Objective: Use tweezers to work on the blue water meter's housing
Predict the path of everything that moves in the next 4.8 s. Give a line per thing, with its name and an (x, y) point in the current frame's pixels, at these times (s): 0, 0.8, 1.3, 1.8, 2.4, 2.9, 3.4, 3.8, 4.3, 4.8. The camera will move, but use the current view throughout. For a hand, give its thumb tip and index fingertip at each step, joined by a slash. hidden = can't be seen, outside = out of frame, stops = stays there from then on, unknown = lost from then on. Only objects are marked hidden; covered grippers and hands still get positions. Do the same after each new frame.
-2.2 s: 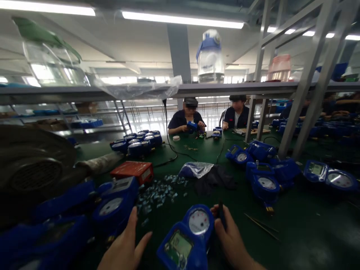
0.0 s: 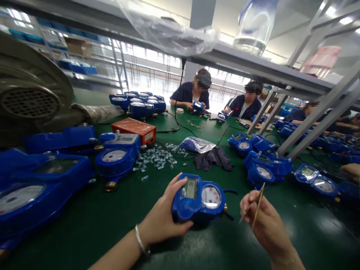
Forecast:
blue water meter with LCD and dial: (198, 200) (199, 198) (196, 194) (196, 195) (196, 195) (196, 194) (197, 193) (197, 190) (197, 194) (197, 194)
metal tweezers: (256, 205) (226, 196) (215, 195) (223, 191) (222, 195) (215, 195) (217, 191) (216, 191) (224, 186) (233, 209)
left hand: (186, 223)/(184, 182) (207, 228)/(212, 234) (201, 213)/(211, 225) (202, 212)/(211, 226) (204, 214)/(211, 228) (205, 212)/(211, 224) (210, 218)/(218, 226) (210, 219)/(221, 225) (210, 224)/(219, 232) (189, 239)/(190, 260)
right hand: (251, 205)/(250, 202) (221, 200)/(217, 199) (211, 200)/(207, 203) (217, 196)/(213, 198) (215, 201)/(211, 203) (211, 199)/(207, 202) (212, 197)/(209, 202) (212, 195)/(208, 201) (219, 190)/(216, 197) (226, 209)/(220, 210)

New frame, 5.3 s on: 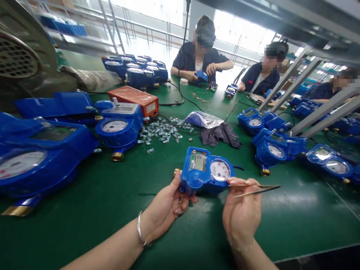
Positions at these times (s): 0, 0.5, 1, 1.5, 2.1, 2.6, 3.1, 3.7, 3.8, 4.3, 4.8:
blue water meter with LCD and dial: (206, 171) (211, 177) (210, 176) (209, 179) (209, 177) (210, 178) (209, 177) (208, 177) (209, 178) (215, 183) (216, 184)
metal tweezers: (255, 191) (247, 238) (230, 223) (222, 224) (229, 213) (229, 215) (230, 216) (241, 224) (256, 227) (249, 202) (242, 152)
left hand: (184, 173)/(194, 188) (197, 192)/(210, 199) (198, 194)/(209, 202) (199, 197)/(206, 212) (199, 196)/(212, 207) (198, 195)/(213, 205) (200, 196)/(212, 207) (198, 197)/(209, 205) (194, 198)/(200, 211) (195, 175)/(195, 191) (235, 213)/(237, 217)
right hand: (255, 183)/(249, 179) (235, 225)/(230, 221) (219, 216)/(213, 211) (214, 218)/(207, 214) (222, 210)/(216, 211) (223, 210)/(218, 212) (223, 211)/(217, 210) (236, 219)/(231, 214) (249, 220)/(245, 214) (251, 195)/(241, 194) (241, 148)/(236, 153)

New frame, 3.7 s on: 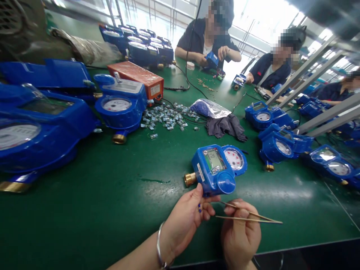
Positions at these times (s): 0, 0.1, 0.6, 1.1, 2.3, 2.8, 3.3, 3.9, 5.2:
blue water meter with LCD and dial: (218, 168) (218, 169) (218, 172) (216, 174) (217, 174) (217, 176) (218, 174) stops
metal tweezers: (249, 217) (267, 221) (259, 196) (255, 145) (271, 224) (262, 224) (260, 204) (273, 232) (259, 206)
left hand: (205, 187)/(214, 196) (201, 187)/(205, 200) (203, 164)/(201, 181) (241, 205)/(241, 209) (237, 200)/(239, 211) (235, 203)/(237, 213) (236, 202)/(240, 211) stops
right hand: (243, 212)/(238, 206) (259, 213)/(254, 208) (262, 189)/(251, 187) (255, 141)/(248, 146) (259, 220)/(254, 212) (251, 217)/(246, 214) (254, 201)/(250, 210) (256, 222)/(252, 213) (254, 203)/(248, 209)

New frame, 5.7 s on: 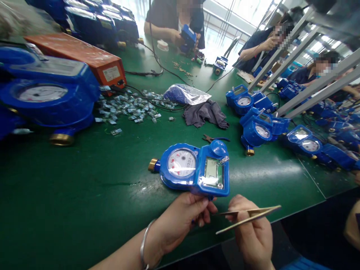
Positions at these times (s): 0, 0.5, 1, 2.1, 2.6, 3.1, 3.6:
metal tweezers: (249, 216) (271, 207) (282, 216) (214, 179) (213, 179) (209, 195) (202, 190)
left hand: (211, 200)/(215, 210) (206, 203)/(212, 213) (210, 218)/(210, 220) (182, 197)/(188, 208) (181, 194)/(187, 206) (179, 193)/(187, 209) (183, 194)/(187, 211)
right hand: (240, 216)/(231, 215) (261, 203)/(250, 197) (276, 212)/(267, 213) (203, 181)/(193, 182) (201, 180)/(193, 182) (194, 188)/(184, 192) (192, 189)/(183, 195)

